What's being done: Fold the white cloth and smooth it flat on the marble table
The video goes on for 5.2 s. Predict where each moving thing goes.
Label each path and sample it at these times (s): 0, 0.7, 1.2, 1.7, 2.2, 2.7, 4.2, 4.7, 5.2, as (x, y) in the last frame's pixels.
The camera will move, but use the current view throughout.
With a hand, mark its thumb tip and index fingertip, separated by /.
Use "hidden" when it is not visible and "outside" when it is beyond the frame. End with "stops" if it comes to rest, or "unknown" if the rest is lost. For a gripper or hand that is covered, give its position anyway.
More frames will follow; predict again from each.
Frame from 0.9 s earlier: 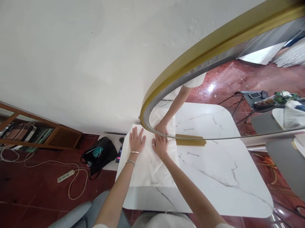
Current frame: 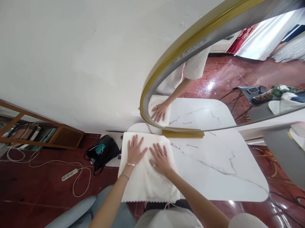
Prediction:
white cloth: (149, 167) (143, 178) (173, 165) (188, 162) (175, 166) (204, 170) (227, 167) (223, 159) (219, 155)
left hand: (146, 147)/(143, 137) (136, 172)/(133, 161) (170, 165)/(169, 152) (183, 148)/(184, 137) (170, 160)/(169, 149) (207, 187)/(206, 169) (228, 184)/(227, 166) (218, 138)/(216, 128) (209, 135)/(208, 127)
right hand: (151, 158)/(150, 147) (145, 164)/(139, 159) (179, 152)/(177, 144) (192, 147)/(193, 138) (175, 149)/(175, 139) (213, 178)/(219, 166) (235, 175)/(240, 165) (228, 138)/(229, 131) (214, 134)/(214, 125)

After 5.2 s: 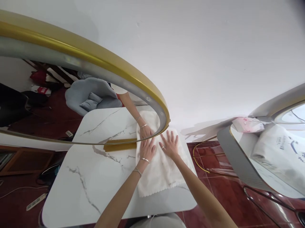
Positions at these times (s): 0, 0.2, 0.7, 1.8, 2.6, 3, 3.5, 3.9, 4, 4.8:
white cloth: (162, 165) (160, 172) (174, 191) (124, 192) (97, 224) outside (83, 221) (73, 225) (60, 201) (120, 114)
left hand: (155, 145)/(155, 136) (152, 152)/(154, 143) (169, 177)/(170, 164) (106, 168)/(107, 167) (78, 200)/(84, 200) (18, 227)/(29, 227) outside/(6, 222) outside outside (134, 84)/(154, 77)
right hand: (161, 141)/(162, 133) (158, 151)/(157, 141) (179, 178)/(182, 166) (133, 160)/(131, 153) (96, 200)/(95, 195) (136, 194)/(143, 193) (150, 208)/(158, 200) (169, 181)/(179, 172) (176, 138)/(194, 130) (155, 109)/(167, 95)

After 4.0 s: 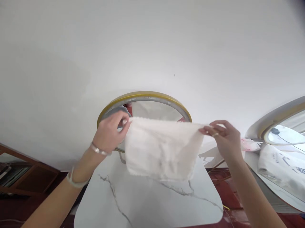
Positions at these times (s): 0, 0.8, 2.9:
white cloth: (163, 148) (166, 123) (168, 134)
left hand: (131, 120)/(128, 123) (183, 108)/(188, 106) (163, 136)/(166, 137)
right hand: (205, 126)/(210, 126) (186, 120)/(191, 114) unknown

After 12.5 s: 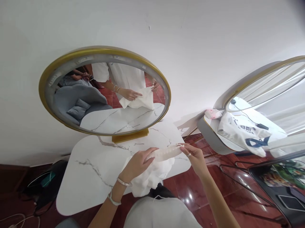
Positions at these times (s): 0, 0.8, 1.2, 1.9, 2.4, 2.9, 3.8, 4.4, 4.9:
white cloth: (153, 170) (168, 158) (170, 148) (184, 149) (164, 149) (163, 147) (169, 142) (171, 159) (165, 138)
left hand: (155, 156)/(160, 150) (156, 148)/(149, 156) (145, 145)/(140, 151) (141, 150)/(143, 153) (152, 142)/(151, 135) (150, 131)/(147, 127) (166, 127)/(166, 122) (175, 171)/(172, 157) (163, 141)/(163, 134)
right hand: (180, 149)/(177, 149) (185, 135)/(187, 134) (198, 126)/(198, 123) (230, 135)/(226, 134) (169, 141)/(168, 134) (153, 136)/(150, 130) (168, 127)/(166, 122) (178, 160)/(177, 149) (168, 132)/(168, 125)

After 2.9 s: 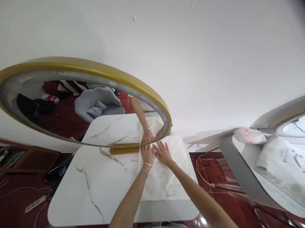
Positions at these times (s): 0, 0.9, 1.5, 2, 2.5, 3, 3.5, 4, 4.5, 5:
white cloth: (164, 170) (174, 165) (172, 192) (169, 158) (172, 187) (149, 182) (149, 182) (130, 183) (99, 175) (93, 172)
left hand: (153, 147)/(150, 140) (174, 144)/(174, 137) (173, 212)/(174, 191) (166, 163)/(168, 153) (166, 201)/(168, 185) (135, 170)/(132, 163) (135, 161)/(135, 156) (124, 161)/(123, 152) (99, 153)/(100, 147) (91, 151)/(89, 145)
right hand: (156, 152)/(153, 145) (176, 144)/(175, 137) (182, 194)/(182, 179) (175, 152)/(176, 142) (173, 211)/(175, 187) (156, 177)/(157, 165) (156, 166)/(155, 156) (134, 166)/(135, 153) (107, 160)/(109, 148) (93, 153)/(99, 145)

